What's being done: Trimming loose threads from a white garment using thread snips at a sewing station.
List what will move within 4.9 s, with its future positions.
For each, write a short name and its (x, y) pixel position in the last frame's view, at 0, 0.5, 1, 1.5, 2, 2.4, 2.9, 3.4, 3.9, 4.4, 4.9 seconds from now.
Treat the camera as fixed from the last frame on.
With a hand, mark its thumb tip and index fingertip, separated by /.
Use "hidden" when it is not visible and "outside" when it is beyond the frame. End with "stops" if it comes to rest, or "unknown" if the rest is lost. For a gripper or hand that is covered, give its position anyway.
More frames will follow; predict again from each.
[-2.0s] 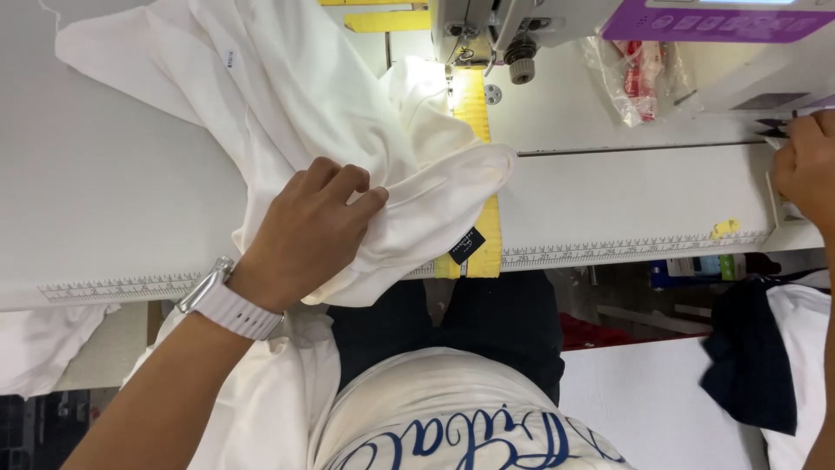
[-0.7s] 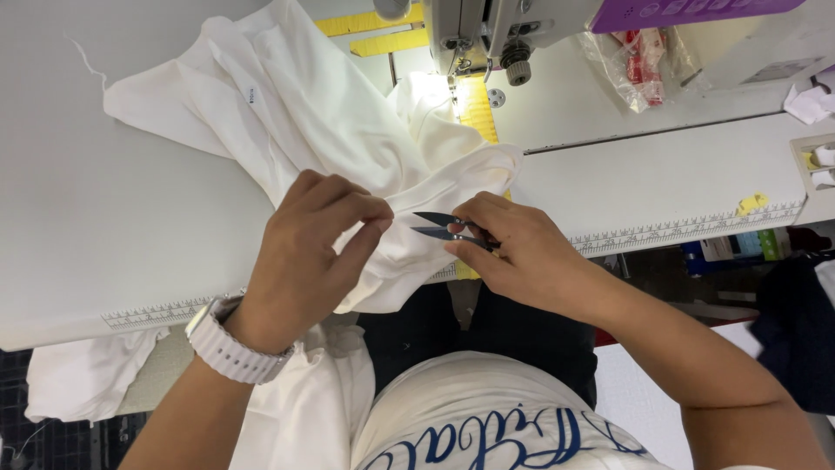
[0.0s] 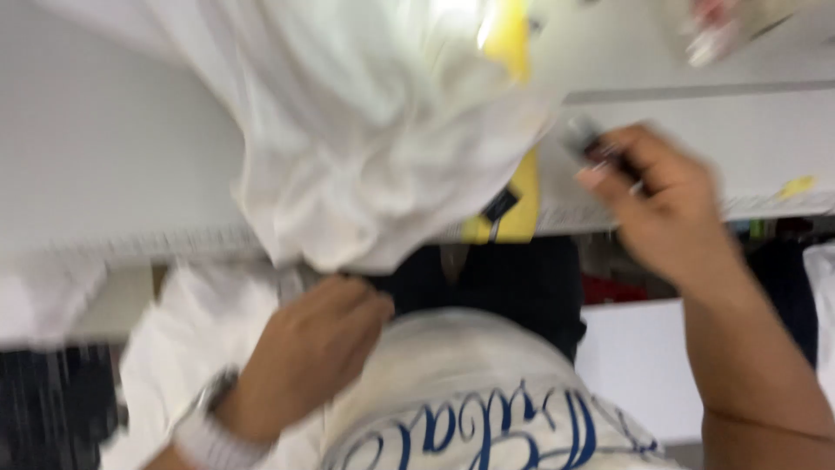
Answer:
white garment with black label: (359, 91) (359, 91) (359, 91) (336, 68) (270, 4) outside outside outside outside outside outside
black thread snips: (604, 154) (599, 192) (619, 152) (531, 77) (453, 47) (459, 49) (475, 37) (386, 199) (401, 181) (413, 163) (470, 43)
left hand: (378, 318)/(377, 328) (393, 297)/(394, 303) (287, 264)/(283, 271) (380, 187)/(343, 124) (220, 52)/(237, 55) (221, 20)/(237, 63) (248, 47)/(265, 57) outside outside outside (400, 8)/outside
right hand: (583, 173)/(588, 158) (581, 201)/(580, 187) (584, 160)/(596, 145) (517, 97)/(520, 92) (448, 62)/(445, 57) (455, 58)/(451, 61) (470, 57)/(454, 52) (406, 173)/(384, 154) (406, 155)/(403, 154) (410, 139)/(409, 135) (458, 55)/(491, 45)

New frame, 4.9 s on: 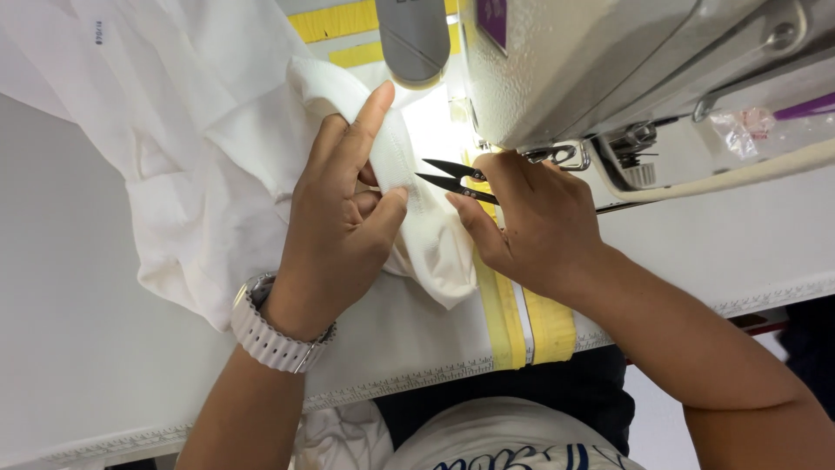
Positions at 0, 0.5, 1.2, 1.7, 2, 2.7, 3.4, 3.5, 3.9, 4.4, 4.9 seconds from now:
white garment with black label: (235, 131) (236, 137) (233, 130) (241, 131) (253, 141) (245, 139) (241, 130) (241, 131) (232, 127) stops
black thread snips: (467, 181) (462, 186) (462, 188) (469, 189) (481, 205) (495, 192) (472, 217) (452, 229) (453, 189) (471, 176) (429, 298)
left hand: (388, 192)/(384, 86) (389, 194)/(392, 91) (386, 193)/(385, 86) (400, 195)/(398, 93) (424, 202)/(416, 109) (432, 207)/(424, 110) (418, 174)/(386, 95) (394, 165)/(372, 91) (378, 163)/(352, 80) (382, 161)/(355, 109) (375, 184)/(338, 74)
right hand: (456, 200)/(490, 176) (454, 199)/(482, 178) (453, 199)/(482, 184) (454, 208)/(478, 186) (440, 209)/(453, 200) (470, 186)/(483, 208) (439, 227)/(453, 211) (442, 236)/(443, 224) (448, 213)/(456, 190) (457, 195)/(472, 181) (434, 300)/(418, 248)

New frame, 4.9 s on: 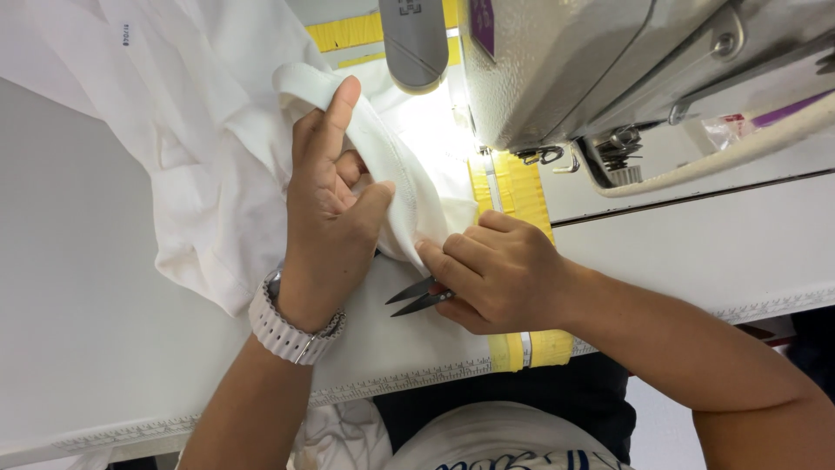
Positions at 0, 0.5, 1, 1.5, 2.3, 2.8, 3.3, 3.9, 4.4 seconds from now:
black thread snips: (428, 295) (465, 194) stops
left hand: (378, 185)/(346, 81) (399, 190)/(349, 78) (394, 188)/(343, 79) (394, 189)/(348, 76) (398, 190)/(350, 78) (395, 191)/(349, 78) (402, 191)/(351, 78) (397, 190)/(348, 78) (403, 191)/(349, 78)
right hand: (432, 296)/(419, 247) (451, 209)/(480, 184) (453, 209)/(483, 182) (453, 214)/(475, 184) (457, 204)/(478, 191) (452, 214)/(473, 191) (458, 199)/(479, 192) stops

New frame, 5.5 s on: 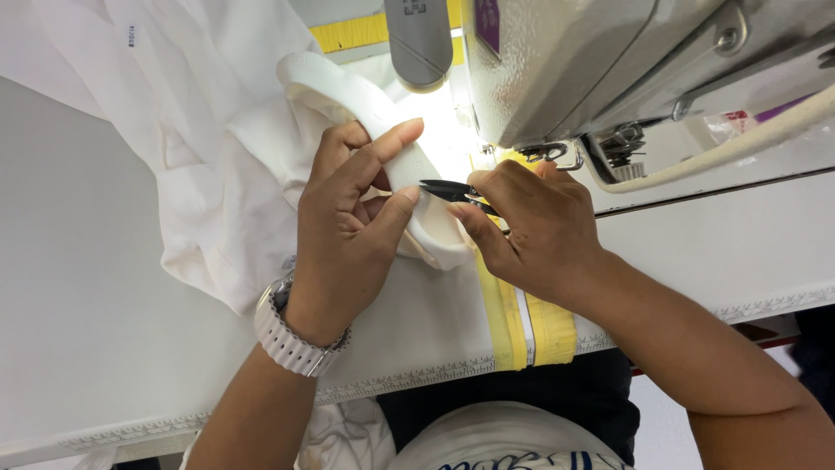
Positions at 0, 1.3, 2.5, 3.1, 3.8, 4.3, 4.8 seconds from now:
black thread snips: (468, 195) (439, 268) (464, 191) (472, 187) (473, 189) (471, 193) (481, 189)
left hand: (409, 188)/(415, 122) (390, 175)/(375, 97) (399, 193)/(402, 111) (403, 186)/(388, 104) (413, 195)/(405, 112) (411, 190)/(391, 108) (407, 190)/(388, 109)
right hand: (459, 209)/(480, 196) (445, 250)/(449, 246) (450, 204)/(479, 179) (459, 201)/(486, 183) (455, 204)/(481, 196) (456, 204)/(482, 202) (462, 200)/(499, 201)

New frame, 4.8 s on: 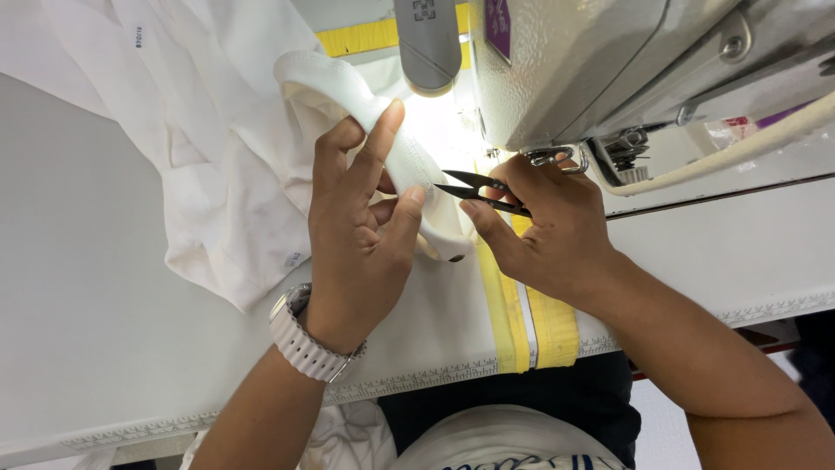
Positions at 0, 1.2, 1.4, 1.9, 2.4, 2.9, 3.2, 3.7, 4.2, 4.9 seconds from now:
black thread snips: (485, 192) (486, 191) (480, 196) (478, 196) (487, 190) (474, 205) (475, 197) (495, 183) (498, 187) (482, 188)
left hand: (413, 191)/(396, 112) (419, 195)/(408, 114) (412, 186)/(404, 111) (412, 192)/(416, 117) (415, 190)/(407, 113) (405, 185)/(397, 108) (408, 191)/(414, 116) (410, 191)/(414, 116) (423, 186)/(413, 121) (420, 188)/(408, 121)
right hand: (467, 202)/(504, 203) (465, 204)/(507, 211) (464, 208)/(490, 203) (466, 209)/(486, 206) (478, 199)/(501, 208) (467, 216)/(487, 209) (465, 211)/(490, 208) (485, 192)/(503, 204) (478, 197)/(487, 194) (466, 199)/(499, 193)

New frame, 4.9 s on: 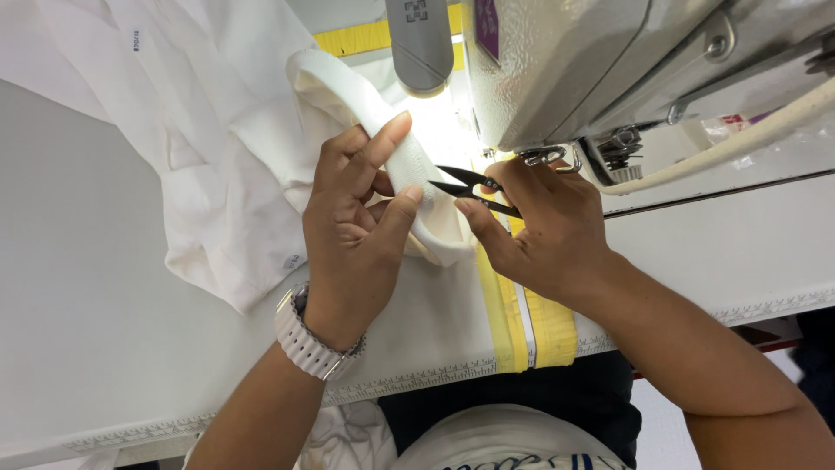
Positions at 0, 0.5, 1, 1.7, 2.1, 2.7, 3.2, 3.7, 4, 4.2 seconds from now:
black thread snips: (478, 188) (478, 190) (478, 192) (478, 198) (477, 198) (486, 177) (451, 265) (471, 228) (481, 192) (473, 195)
left hand: (416, 189)/(402, 122) (413, 188)/(402, 119) (417, 193)/(412, 124) (413, 189)/(407, 122) (414, 190)/(409, 121) (411, 184)/(389, 109) (407, 176)/(395, 120) (413, 190)/(408, 118) (425, 206)/(434, 133) (424, 204)/(431, 131)
right hand: (462, 200)/(495, 193) (463, 201)/(495, 195) (462, 204)/(492, 195) (465, 209)/(488, 207) (467, 206)/(491, 207) (481, 188)/(503, 198) (452, 249)/(464, 251) (461, 241)/(465, 222) (458, 211)/(484, 200) (457, 210)/(484, 202)

